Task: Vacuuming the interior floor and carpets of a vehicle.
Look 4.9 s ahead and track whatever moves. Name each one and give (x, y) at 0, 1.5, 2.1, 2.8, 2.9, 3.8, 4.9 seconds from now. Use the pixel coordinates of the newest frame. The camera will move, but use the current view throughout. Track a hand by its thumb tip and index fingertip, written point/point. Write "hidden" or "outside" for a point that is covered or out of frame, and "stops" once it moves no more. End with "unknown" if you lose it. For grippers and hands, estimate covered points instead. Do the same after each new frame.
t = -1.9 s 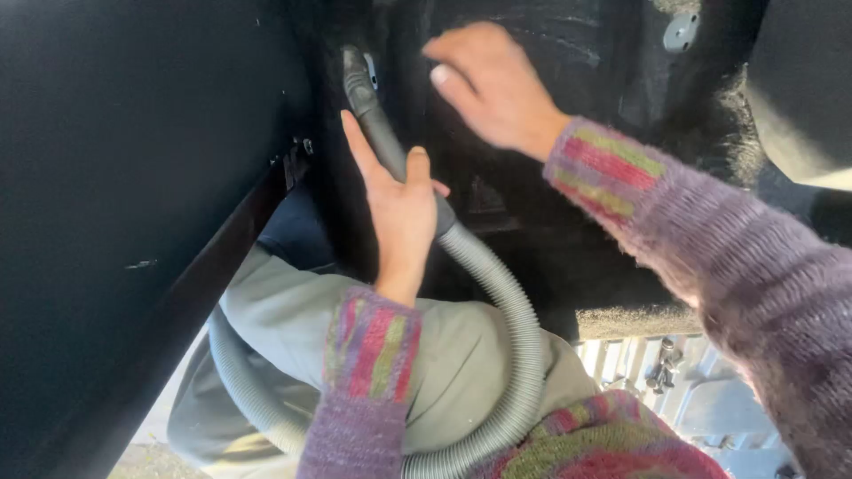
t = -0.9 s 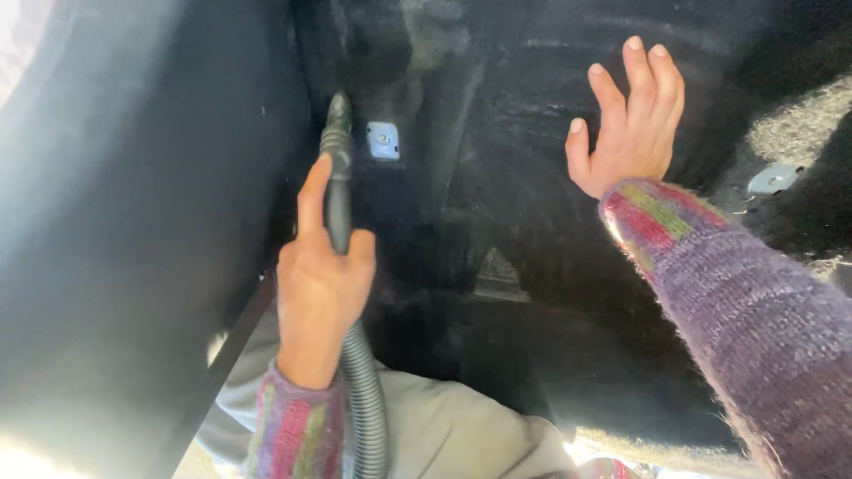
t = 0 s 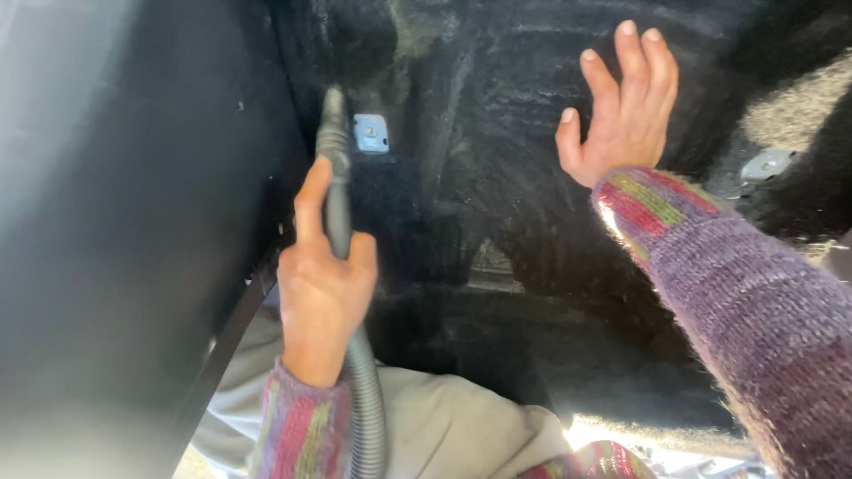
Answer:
grey ribbed vacuum hose with black nozzle: (361, 357) (392, 386) (377, 403) (433, 95) (414, 129) (435, 388) (378, 294)
left hand: (349, 237)/(316, 162) (395, 247)/(369, 165) (387, 258)/(364, 174) (406, 183)/(441, 109) (397, 235)/(424, 151) (472, 243)/(454, 171) (369, 149)/(306, 74)
right hand: (571, 110)/(589, 59) (576, 123)/(586, 65) (572, 104)/(592, 52) (568, 124)/(583, 75) (570, 120)/(587, 65) (572, 115)/(583, 62) (556, 116)/(577, 58)

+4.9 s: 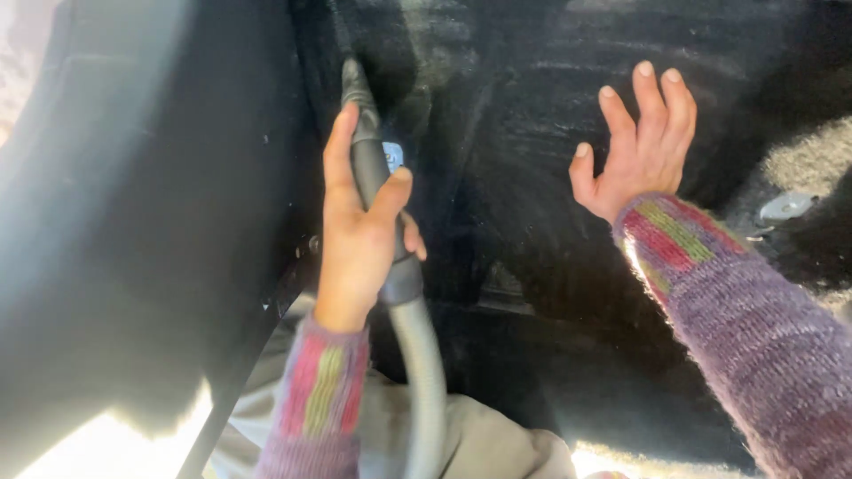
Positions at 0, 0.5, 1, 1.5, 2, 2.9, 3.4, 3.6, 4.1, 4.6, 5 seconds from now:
grey ribbed vacuum hose with black nozzle: (410, 319) (347, 307) (313, 367) (333, 376) (329, 370) (396, 356) (373, 145) (398, 388) (383, 346) (470, 293) (460, 287)
left hand: (410, 180)/(354, 105) (400, 169)/(376, 87) (384, 209)/(368, 124) (393, 217)/(375, 134) (385, 224)/(365, 153) (423, 194)/(405, 121) (420, 206)/(406, 133) (418, 240)/(399, 167) (412, 215)/(391, 134) (468, 152)/(421, 61) (478, 151)/(440, 63)

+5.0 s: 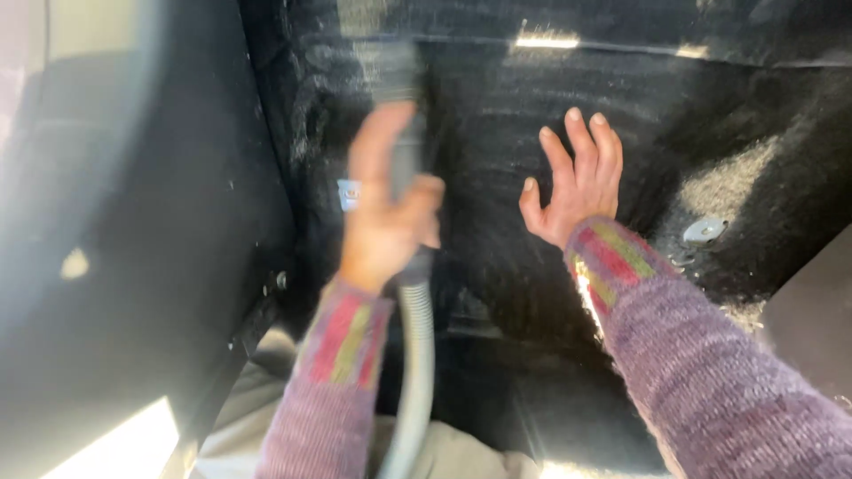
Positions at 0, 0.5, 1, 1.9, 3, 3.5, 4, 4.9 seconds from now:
grey ribbed vacuum hose with black nozzle: (417, 313) (445, 423) (434, 446) outside outside outside outside outside
left hand: (428, 187)/(390, 111) (470, 282)/(448, 231) (452, 313)/(417, 272) (519, 388)/(553, 360) outside outside outside outside
right hand: (531, 177)/(547, 131) (556, 189)/(570, 146) (705, 411)/(713, 398) outside/(598, 466) (466, 356)/(473, 326) (467, 348)/(483, 333) (454, 335)/(464, 312) (443, 359)/(436, 333)

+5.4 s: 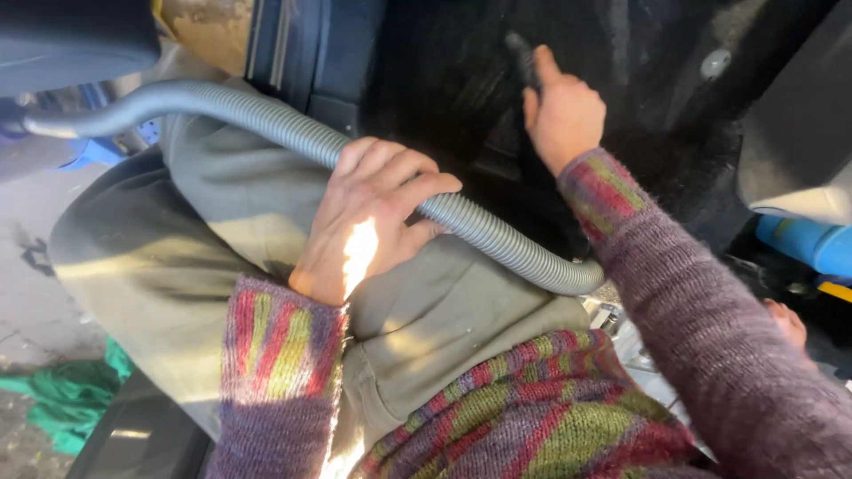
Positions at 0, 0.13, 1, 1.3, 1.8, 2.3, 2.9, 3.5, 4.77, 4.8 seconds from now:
grey ribbed vacuum hose with black nozzle: (463, 220) (465, 218) (470, 213) (471, 212) (457, 261) (462, 236) (461, 253) (457, 304) (459, 278) (457, 278)
left hand: (436, 227)/(451, 185) (439, 232)/(453, 188) (442, 228)/(453, 183) (444, 226)/(456, 180) (409, 265)/(432, 221) (451, 254)/(439, 208) (457, 251)/(443, 208) (456, 278)/(424, 233) (468, 248)/(435, 221) (467, 248)/(434, 220)
right hand: (526, 91)/(544, 44) (509, 123)/(508, 73) (508, 105)/(505, 61) (490, 74)/(494, 32) (477, 63)/(479, 13) (462, 92)/(452, 48) (452, 142)/(442, 102) (428, 143)/(419, 115) (406, 126)/(398, 108) (403, 125)/(397, 109)

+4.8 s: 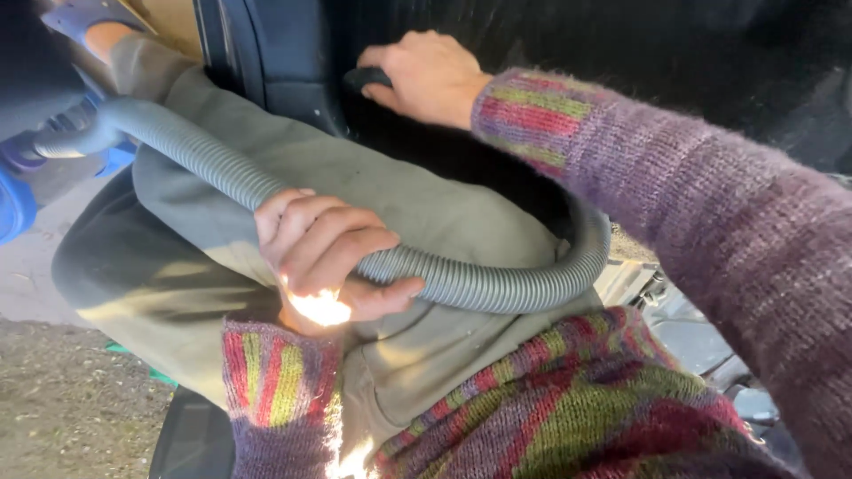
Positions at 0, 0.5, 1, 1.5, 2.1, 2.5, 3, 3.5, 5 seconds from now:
grey ribbed vacuum hose with black nozzle: (439, 279) (441, 270) (443, 259) (436, 252) (433, 250) (432, 259) (434, 273) (423, 264) (419, 228)
left hand: (427, 265)/(385, 237) (429, 264)/(383, 238) (427, 256)/(381, 231) (425, 254)/(383, 233) (428, 247)/(389, 225) (428, 251)/(394, 230) (425, 249)/(390, 228) (418, 238)/(394, 225) (408, 222)/(398, 215)
right hand: (368, 96)/(360, 76) (371, 92)/(364, 64) (362, 95)/(374, 57) (353, 83)/(365, 54) (356, 93)/(366, 69) (360, 65)/(372, 42) (372, 138)/(376, 117) (354, 101)/(365, 79) (365, 107)/(377, 84)

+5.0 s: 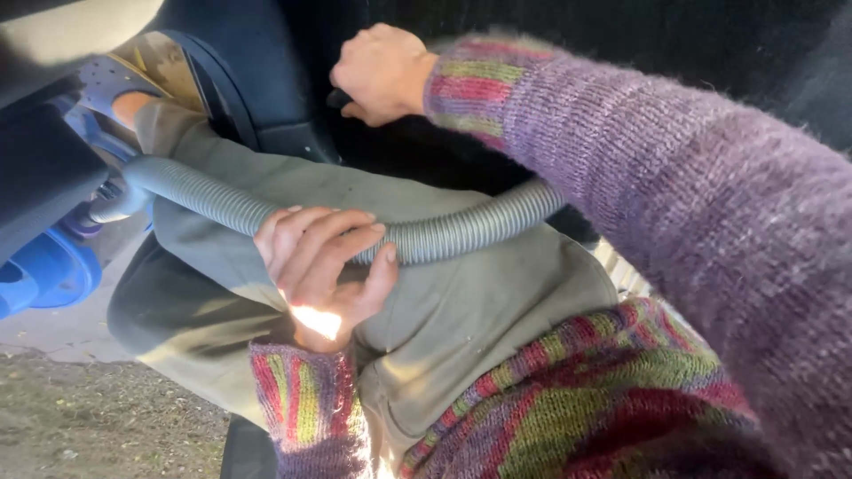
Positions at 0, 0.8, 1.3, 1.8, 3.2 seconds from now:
grey ribbed vacuum hose with black nozzle: (413, 242) (416, 246) (413, 253) (422, 225) (584, 269)
left hand: (387, 242)/(375, 237) (391, 236)/(379, 235) (382, 236)/(371, 235) (394, 233)/(385, 229) (662, 249)/(605, 119)
right hand: (352, 133)/(360, 109) (352, 124)/(358, 96) (347, 127)/(356, 99) (341, 23)/(353, 27) (708, 189)/(728, 173)

